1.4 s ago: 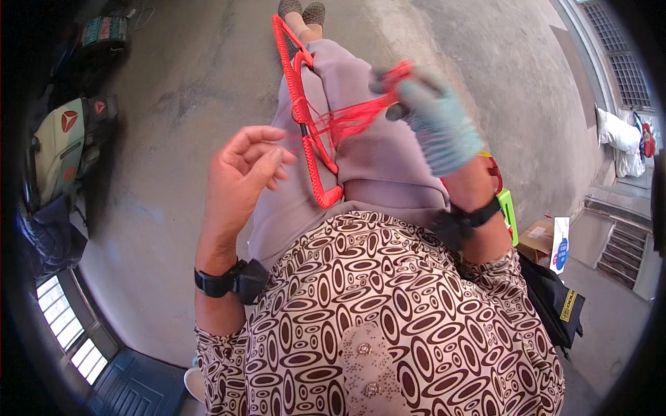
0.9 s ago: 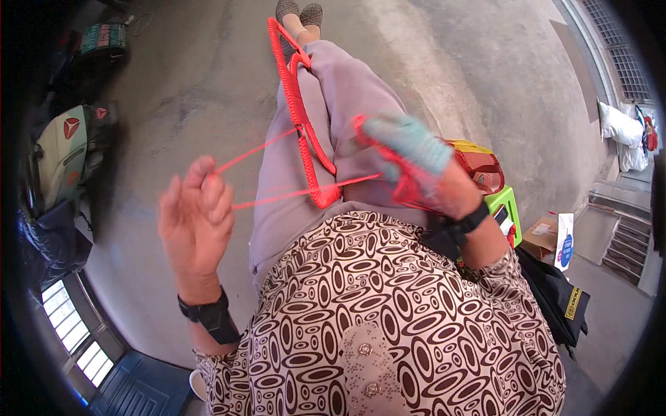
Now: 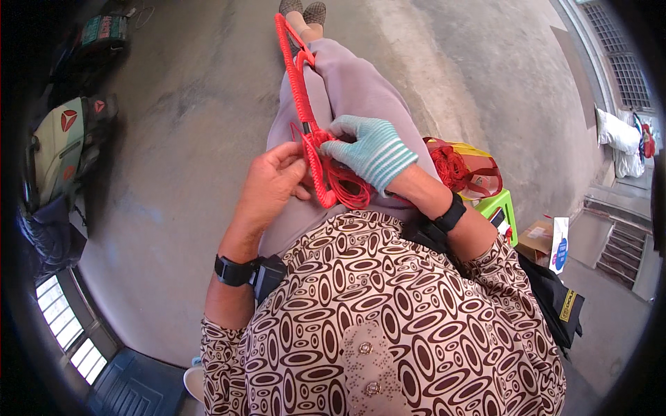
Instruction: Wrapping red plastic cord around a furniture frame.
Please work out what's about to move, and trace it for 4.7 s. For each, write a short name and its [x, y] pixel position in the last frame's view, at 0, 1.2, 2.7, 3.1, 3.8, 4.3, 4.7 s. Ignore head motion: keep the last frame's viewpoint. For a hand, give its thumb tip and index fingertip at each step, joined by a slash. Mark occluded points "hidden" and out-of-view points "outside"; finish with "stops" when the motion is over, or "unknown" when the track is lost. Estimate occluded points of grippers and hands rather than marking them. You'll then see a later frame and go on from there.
bundle of red plastic cord: [335, 166] [159, 165] [542, 197] [342, 176] [373, 116] [227, 135] hidden
left hand: [304, 157]/[312, 149] [134, 150]/[145, 135] [263, 114]/[331, 102] [231, 162]/[247, 159] [271, 138]/[285, 124] [220, 132]/[231, 131] unknown
right hand: [330, 146]/[329, 139] [353, 75]/[343, 89] [607, 136]/[597, 152] [330, 148]/[323, 154] [376, 111]/[371, 110] [342, 116]/[346, 94] [289, 114]/[284, 107]

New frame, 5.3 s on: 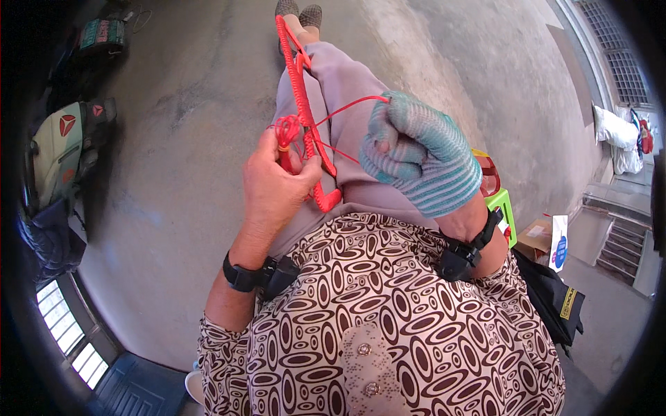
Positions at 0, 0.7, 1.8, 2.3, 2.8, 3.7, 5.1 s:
red cord-wrapped furniture frame: [306, 116] [306, 116] [306, 116] [306, 116] [306, 116] [306, 116] [319, 117]
bundle of red plastic cord: [286, 144] [327, 138] [343, 188] [369, 115] [247, 133] [284, 138] [462, 173]
left hand: [312, 158]/[296, 143] [308, 173]/[312, 159] [234, 220]/[243, 217] [274, 146]/[288, 126] [232, 134]/[247, 129] [314, 153]/[294, 141] [329, 159]/[342, 138]
right hand: [405, 96]/[378, 134] [331, 140]/[332, 141] [328, 147]/[319, 164] [374, 110]/[373, 105] [346, 129]/[344, 122] [389, 89]/[372, 101] [465, 146]/[446, 139]

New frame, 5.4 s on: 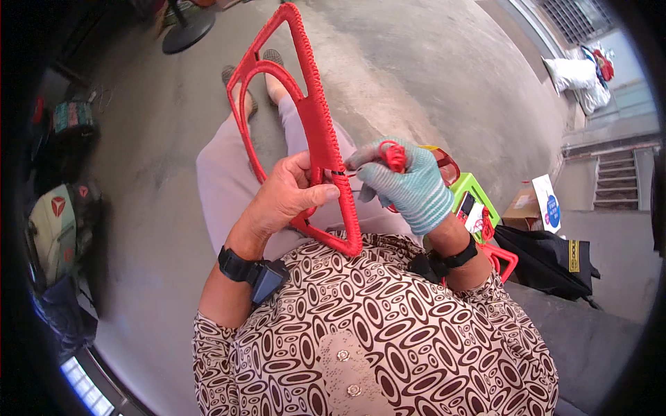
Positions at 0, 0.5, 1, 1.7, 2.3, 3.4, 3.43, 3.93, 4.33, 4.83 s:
red cord-wrapped furniture frame: [291, 125] [246, 136] [232, 203] [236, 217] [234, 218] [240, 204] stops
bundle of red plastic cord: [394, 161] [383, 181] [355, 201] [367, 215] [340, 185] [311, 175] [310, 175] [474, 130] [372, 170] [381, 173]
left hand: [339, 190]/[343, 167] [351, 185]/[340, 173] [303, 191]/[308, 198] [309, 210]/[312, 211] [307, 204]/[309, 206] [316, 204]/[315, 193] [316, 204]/[315, 194] [315, 206]/[312, 195] [312, 197]/[312, 196] [304, 193]/[309, 195]
right hand: [363, 167]/[357, 163] [356, 163]/[353, 166] [320, 187]/[325, 192] [335, 191]/[334, 200] [320, 187]/[314, 175] [325, 209]/[325, 215] [325, 218]/[326, 223] [491, 112]/[482, 107] [356, 158]/[353, 170] [371, 148]/[366, 149]

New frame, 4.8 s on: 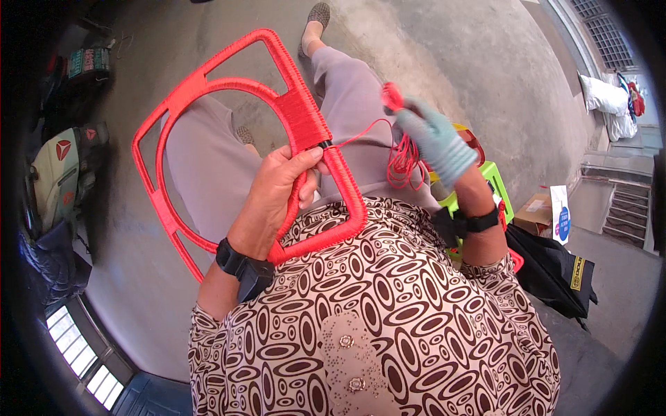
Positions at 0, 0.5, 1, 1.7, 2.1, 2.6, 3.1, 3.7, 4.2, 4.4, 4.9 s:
bundle of red plastic cord: [402, 140] [334, 189] [345, 189] [321, 188] [315, 183] [431, 77] [377, 145] [374, 143] [428, 120] [432, 115] [290, 151]
left hand: [315, 149]/[320, 152] [311, 171]/[313, 164] [321, 173]/[324, 167] [313, 174]/[317, 160] [307, 165]/[315, 157] [298, 156]/[307, 155] [307, 159]/[317, 155] [320, 157]/[324, 165] [319, 157]/[323, 168] [303, 148]/[312, 158] [305, 155]/[308, 150]
right hand: [396, 112]/[389, 114] [404, 162]/[394, 154] [494, 279]/[472, 263] [357, 178]/[361, 190] [322, 182]/[328, 162] [442, 69]/[444, 67] [364, 123]/[342, 137] [382, 91]/[379, 117] [426, 80]/[404, 99] [417, 93]/[428, 91] [340, 154]/[330, 137]

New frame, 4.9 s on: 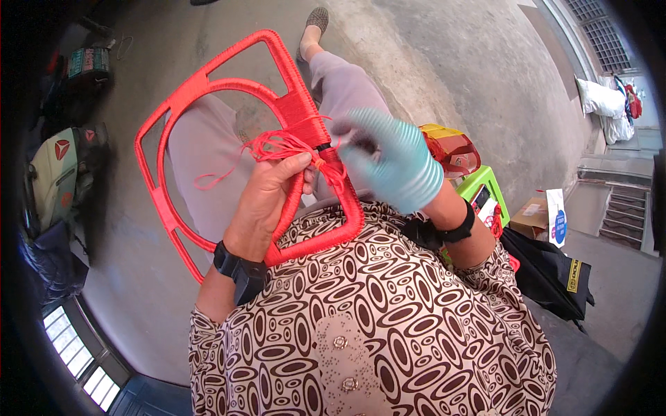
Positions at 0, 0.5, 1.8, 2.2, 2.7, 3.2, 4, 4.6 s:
bundle of red plastic cord: [291, 151] [298, 145] [451, 123] [408, 148] [304, 184] [300, 185] [490, 103] [414, 126]
left hand: [307, 155]/[309, 150] [320, 164]/[315, 141] [315, 150]/[321, 161] [293, 130]/[318, 136] [311, 155]/[322, 159] [300, 145]/[314, 149] [315, 158]/[325, 159] [314, 157]/[318, 153]
right hand: [341, 153]/[331, 137] [339, 173]/[331, 166] [477, 100]/[467, 100] [412, 161]/[402, 152] [329, 165]/[321, 120] [325, 185]/[309, 163] [504, 93]/[497, 89] [436, 85]/[424, 101]

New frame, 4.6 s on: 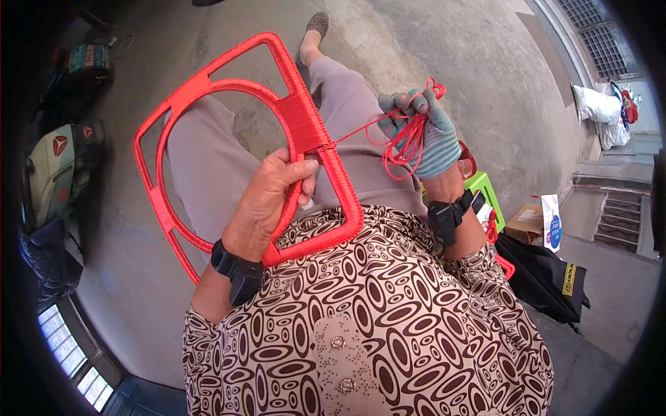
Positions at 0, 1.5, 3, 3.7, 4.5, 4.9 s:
bundle of red plastic cord: [413, 130] [376, 161] [285, 153] [480, 136] [400, 139] [397, 145]
left hand: [314, 159]/[318, 155] [316, 171]/[319, 176] [317, 173]/[315, 168] [318, 163]/[322, 162] [318, 157]/[316, 157] [318, 169]/[317, 153]
right hand: [435, 90]/[423, 106] [369, 121]/[355, 141] [326, 170]/[321, 172] [488, 113]/[477, 104] [400, 106]/[400, 137] [395, 155]/[390, 139]

